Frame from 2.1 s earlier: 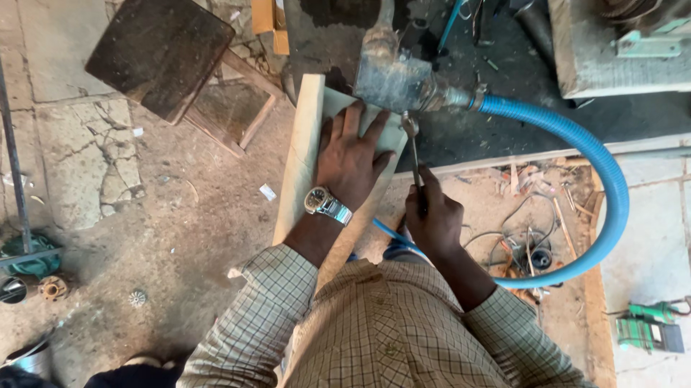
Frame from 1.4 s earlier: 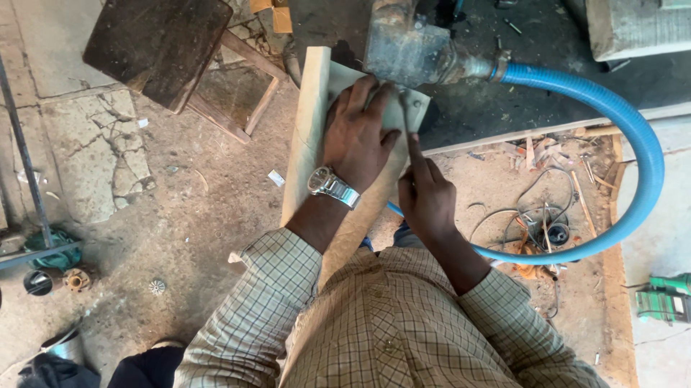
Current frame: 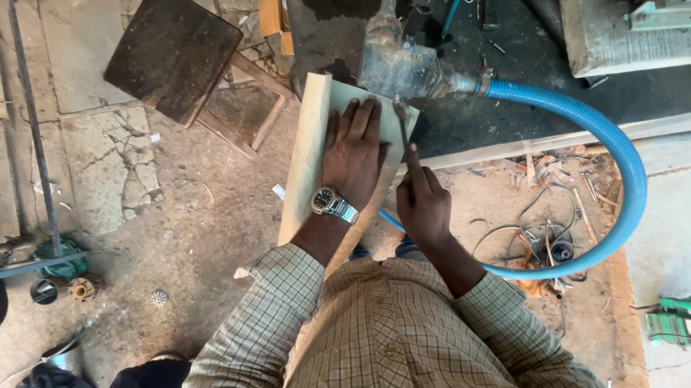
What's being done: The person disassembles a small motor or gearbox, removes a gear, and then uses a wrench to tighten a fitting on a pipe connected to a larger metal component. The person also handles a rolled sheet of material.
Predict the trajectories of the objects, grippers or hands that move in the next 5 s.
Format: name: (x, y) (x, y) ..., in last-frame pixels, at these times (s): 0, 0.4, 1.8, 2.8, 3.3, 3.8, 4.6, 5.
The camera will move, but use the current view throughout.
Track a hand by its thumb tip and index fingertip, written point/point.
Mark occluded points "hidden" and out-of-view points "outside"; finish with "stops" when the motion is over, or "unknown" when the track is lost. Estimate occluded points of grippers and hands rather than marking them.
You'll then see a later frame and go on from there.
metal wrench: (409, 153) (405, 154) (405, 125) (406, 100) (407, 97) (412, 94) (404, 100) (409, 95)
left hand: (389, 143)/(374, 102) (389, 144)/(376, 103) (375, 139)/(362, 101) (379, 136)/(356, 105) (382, 134)/(356, 104) stops
right hand: (406, 180)/(410, 144) (406, 179)/(409, 144) (418, 154)/(405, 118) (428, 125)/(404, 98) (435, 118)/(407, 96) stops

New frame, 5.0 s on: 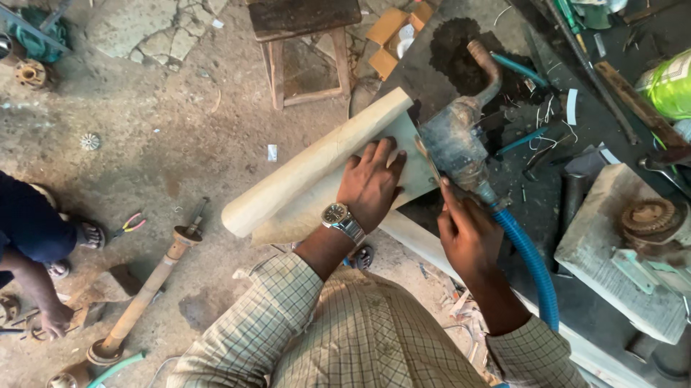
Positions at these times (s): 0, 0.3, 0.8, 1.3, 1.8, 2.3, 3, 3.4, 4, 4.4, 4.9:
metal wrench: (441, 179) (443, 182) (438, 181) (433, 179) (435, 178) (432, 182) (428, 191) (433, 195) (426, 195) (418, 197) (418, 198)
right hand: (446, 211)/(442, 178) (447, 209)/(443, 180) (448, 211)/(443, 181) (445, 214)/(441, 182) (445, 217)/(445, 182) (442, 215)/(443, 181) (435, 224)/(439, 188) (437, 220)/(442, 183) (430, 223)/(437, 189) (423, 229)/(429, 194) (421, 229)/(428, 192)

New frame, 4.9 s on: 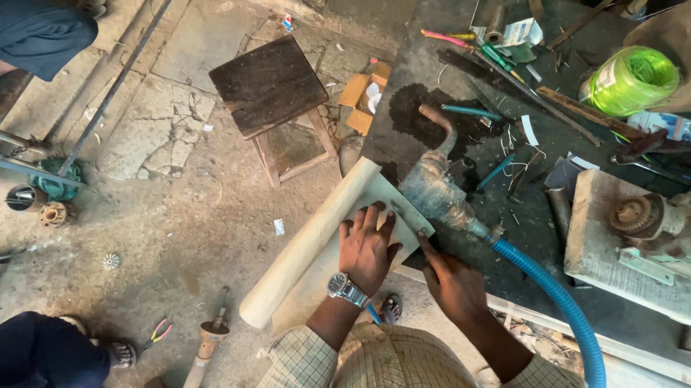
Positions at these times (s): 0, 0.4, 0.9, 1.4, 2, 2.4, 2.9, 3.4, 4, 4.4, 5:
metal wrench: (419, 235) (422, 231) (417, 230) (454, 257) (485, 274) (487, 271) (487, 271) hidden hidden hidden hidden
small metal bolt: hidden hidden hidden hidden hidden hidden (442, 208) (393, 203) (392, 207) (390, 203) (450, 211)
left hand: (396, 248)/(390, 212) (396, 245)/(390, 212) (396, 246)/(390, 212) (393, 245)/(389, 211) (391, 246)/(389, 217) (391, 245)/(387, 211) (390, 245)/(386, 208) (388, 243)/(381, 207) (388, 242)/(382, 208) (388, 241)/(383, 207) (380, 241)/(382, 216)
right hand: (428, 267)/(423, 231) (429, 265)/(425, 230) (426, 269)/(424, 234) (464, 285)/(462, 253) (505, 272)/(504, 266) (496, 231)/(490, 216) (457, 214)/(453, 209) (396, 201)/(394, 199) (396, 208)/(393, 205) (393, 203)/(393, 199) (457, 213)/(461, 208)

